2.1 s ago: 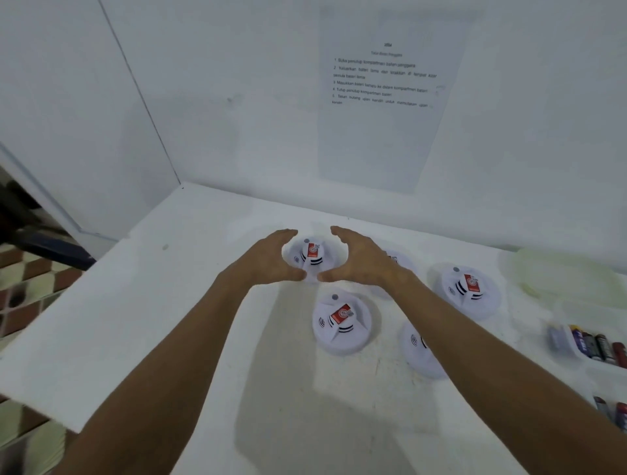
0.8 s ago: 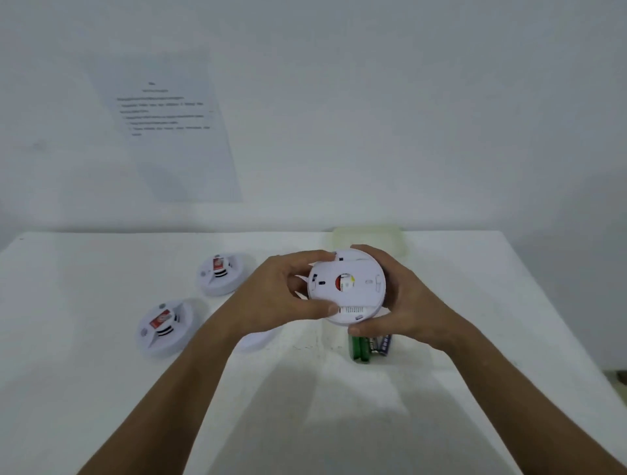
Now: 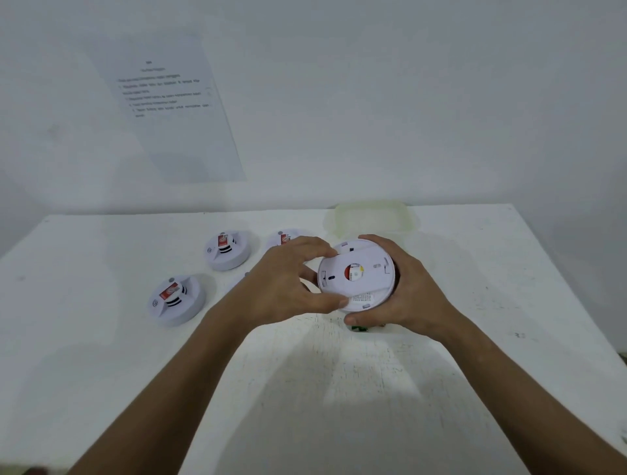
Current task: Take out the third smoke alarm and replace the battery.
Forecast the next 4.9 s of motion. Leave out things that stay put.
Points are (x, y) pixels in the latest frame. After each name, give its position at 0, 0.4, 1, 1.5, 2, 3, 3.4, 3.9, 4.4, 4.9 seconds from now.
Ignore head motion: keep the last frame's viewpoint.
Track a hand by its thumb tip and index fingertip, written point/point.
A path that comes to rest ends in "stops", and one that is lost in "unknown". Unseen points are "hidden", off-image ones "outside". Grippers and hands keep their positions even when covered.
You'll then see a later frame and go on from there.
white round smoke alarm: (357, 275) (342, 286) (383, 294) (378, 298) (401, 307) (476, 285) (488, 285) (481, 284) (475, 283) (471, 282)
white smoke alarm cover plate: (355, 272) (338, 282) (300, 340) (317, 341) stops
black AA battery: hidden hidden (362, 294) (356, 299) (377, 307) (423, 252) (401, 245) (405, 261) hidden hidden
red AA battery: hidden hidden (372, 293) (364, 298) (386, 307) (461, 281) (474, 281) (468, 280) (461, 279) (456, 280)
left hand: (349, 302)/(342, 252) (330, 315)/(321, 269) (301, 369)/(284, 339) (350, 312)/(355, 293) (379, 324)/(375, 300) (415, 244)/(421, 247) (395, 235)/(395, 232) (405, 246)/(406, 244) (407, 246)/(398, 243) (452, 282)/(460, 263)
right hand: (347, 322)/(354, 244) (331, 327)/(337, 254) (382, 343)/(375, 268) (373, 347)/(367, 262) (391, 350)/(391, 273) (461, 326)/(470, 257) (475, 323)/(480, 258) (469, 323)/(474, 260) (465, 323)/(470, 256) (461, 320)/(463, 254)

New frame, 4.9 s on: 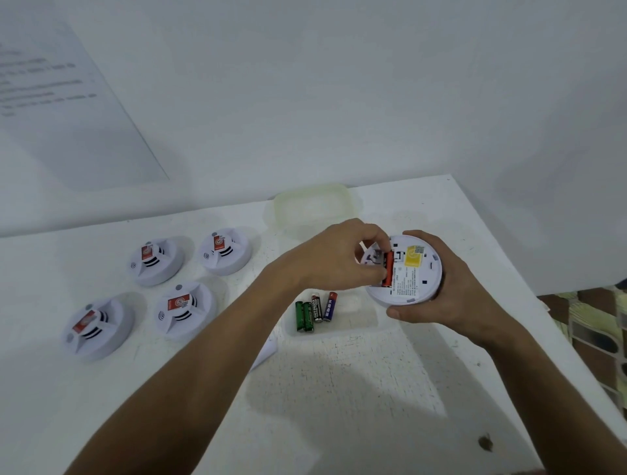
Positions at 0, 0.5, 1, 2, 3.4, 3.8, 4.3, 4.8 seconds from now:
white round smoke alarm: (403, 270) (391, 265) (403, 260) (418, 268) (389, 284) (399, 268) (422, 265) (422, 264)
black AA battery: hidden hidden (338, 257) (345, 259) hidden (334, 307) stops
red AA battery: (388, 269) (376, 264) (390, 257) (406, 265) (378, 280) (373, 262) (346, 305) (375, 297)
left hand: (385, 272)/(392, 250) (377, 270)/(379, 247) (348, 236)/(348, 225) (350, 249)/(347, 241) (381, 294)/(375, 265) (372, 253)/(357, 249) (352, 296)/(345, 283) (336, 235)/(327, 227)
right hand: (393, 313)/(396, 239) (380, 304)/(382, 239) (394, 299)/(397, 234) (407, 311)/(412, 242) (381, 324)/(377, 253) (388, 309)/(388, 242) (418, 308)/(414, 238) (417, 306)/(414, 236)

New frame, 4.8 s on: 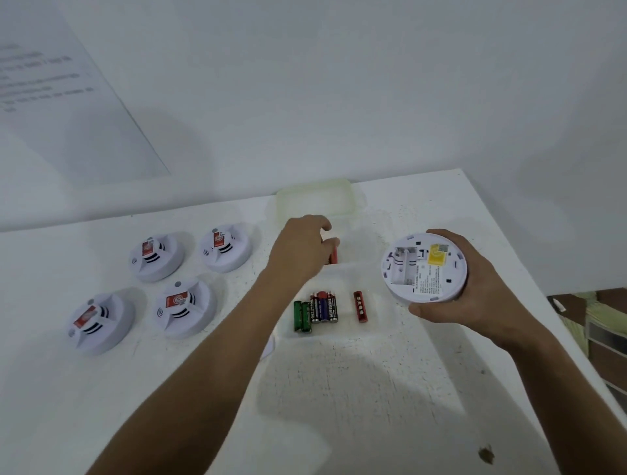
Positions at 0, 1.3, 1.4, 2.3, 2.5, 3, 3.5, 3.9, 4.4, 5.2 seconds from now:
white round smoke alarm: (424, 269) (404, 267) (404, 266) (414, 262) (416, 263) (409, 260) (382, 278) (333, 314) (284, 303) (242, 324)
white smoke alarm cover plate: (268, 347) (268, 347) (268, 347) (268, 347) (268, 347) (268, 347) (268, 347) (268, 347) (268, 347) (156, 343)
red AA battery: (333, 257) (372, 269) (374, 269) (390, 259) (392, 259) (385, 257) (352, 286) (308, 321) (255, 311) (210, 332)
black AA battery: (325, 254) (325, 254) (325, 254) (325, 254) (324, 248) (325, 230) (357, 250) (319, 317) (268, 309) (221, 329)
left hand: (337, 235)/(328, 225) (390, 266)/(386, 271) (388, 273)/(392, 263) (333, 235)/(322, 221) (332, 253)/(323, 237) (335, 236)/(331, 229) (365, 254)/(362, 239) (332, 372)/(317, 284) (240, 355)/(218, 296) (159, 385)/(149, 336)
right hand: (417, 314)/(417, 238) (389, 307)/(393, 236) (383, 306)/(394, 236) (405, 304)/(406, 232) (410, 305)/(408, 235) (402, 301)/(403, 232) (370, 325)/(372, 243) (331, 361)/(323, 278) (286, 357)/(273, 271) (244, 380)/(231, 293)

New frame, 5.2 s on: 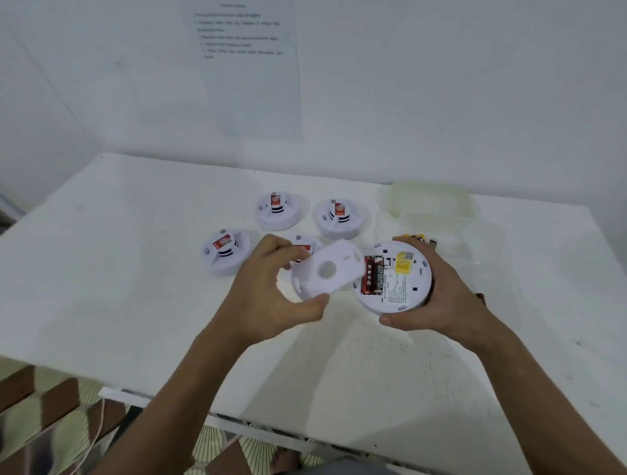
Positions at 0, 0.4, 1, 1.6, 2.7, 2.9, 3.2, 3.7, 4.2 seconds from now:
white round smoke alarm: (393, 278) (328, 275) (284, 278) (267, 281) (260, 278) (262, 273) (261, 263) (265, 254) (264, 244)
white smoke alarm cover plate: (328, 269) (291, 268) (231, 266) hidden hidden hidden hidden hidden hidden
left hand: (326, 303)/(317, 263) (314, 301)/(318, 252) (260, 302)/(285, 251) (235, 292)/(254, 234) (247, 316)/(263, 249) (249, 309)/(266, 242) (250, 299)/(266, 236) (252, 292)/(268, 229) (258, 274)/(264, 208)
right hand: (386, 325)/(386, 249) (324, 322)/(325, 242) (279, 323)/(284, 246) (268, 324)/(274, 243) (263, 319)/(266, 242) (266, 313)/(269, 237) (267, 302)/(264, 233) (270, 295)/(268, 225) (268, 285)/(278, 215)

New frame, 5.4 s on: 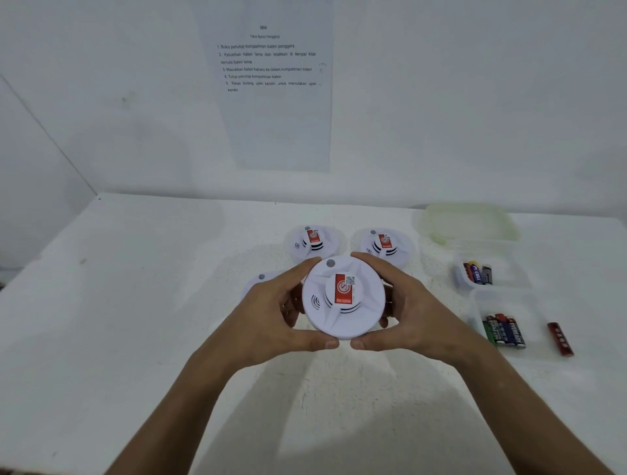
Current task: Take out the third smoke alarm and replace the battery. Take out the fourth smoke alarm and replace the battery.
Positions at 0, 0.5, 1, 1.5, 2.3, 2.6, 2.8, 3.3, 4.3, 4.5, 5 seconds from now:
white round smoke alarm: (343, 297) (326, 287) (296, 273) (263, 238) (235, 247) stops
white round smoke alarm: (313, 242) (313, 242) (313, 242) (313, 242) (313, 242) (313, 242) (313, 242) (314, 244) (369, 275) (384, 294) (385, 297)
white smoke alarm cover plate: hidden hidden hidden hidden hidden hidden hidden hidden (378, 276) (397, 296) (399, 301)
left hand: (342, 338)/(336, 256) (322, 326)/(318, 251) (291, 310)/(287, 241) (261, 273)/(259, 216) (238, 271)/(232, 243) (236, 263)/(224, 238) (273, 246)/(260, 206) (306, 271)/(299, 253) (373, 314)/(360, 253) (383, 330)/(377, 269) (389, 331)/(372, 276)
right hand: (352, 343)/(347, 259) (332, 330)/(328, 251) (303, 313)/(301, 237) (273, 274)/(269, 214) (244, 275)/(250, 233) (248, 263)/(256, 226) (285, 249)/(295, 202) (310, 274)/(323, 238) (389, 325)/(368, 241) (403, 353)/(383, 255) (398, 353)/(379, 266)

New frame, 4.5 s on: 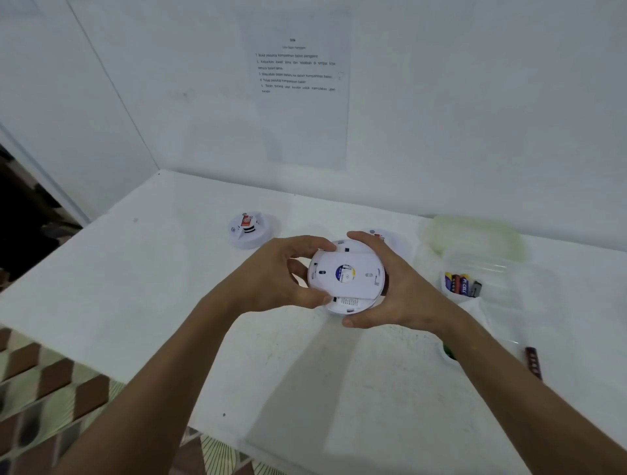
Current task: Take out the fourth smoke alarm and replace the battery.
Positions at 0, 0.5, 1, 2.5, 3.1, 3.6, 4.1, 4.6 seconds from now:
white round smoke alarm: (346, 276) (344, 279) (331, 287) (354, 306) (387, 308) (399, 302) (434, 289) (565, 323)
white smoke alarm cover plate: (346, 274) (343, 276) (329, 283) (297, 351) (297, 351) (297, 351) (297, 351) hidden
blue and yellow AA battery: hidden hidden hidden (332, 303) (364, 304) (374, 299) (407, 282) (491, 276)
left hand: (329, 301)/(337, 251) (332, 302)/(328, 254) (322, 311)/(307, 268) (331, 322)/(331, 300) (367, 323)/(363, 296) (380, 317)/(389, 276) (410, 298)/(413, 281) (484, 270)/(483, 269)
right hand: (346, 326)/(345, 240) (337, 322)/(337, 247) (328, 327)/(321, 255) (354, 350)/(343, 276) (385, 354)/(374, 277) (396, 346)/(385, 272) (423, 336)/(420, 261) (538, 374)/(548, 288)

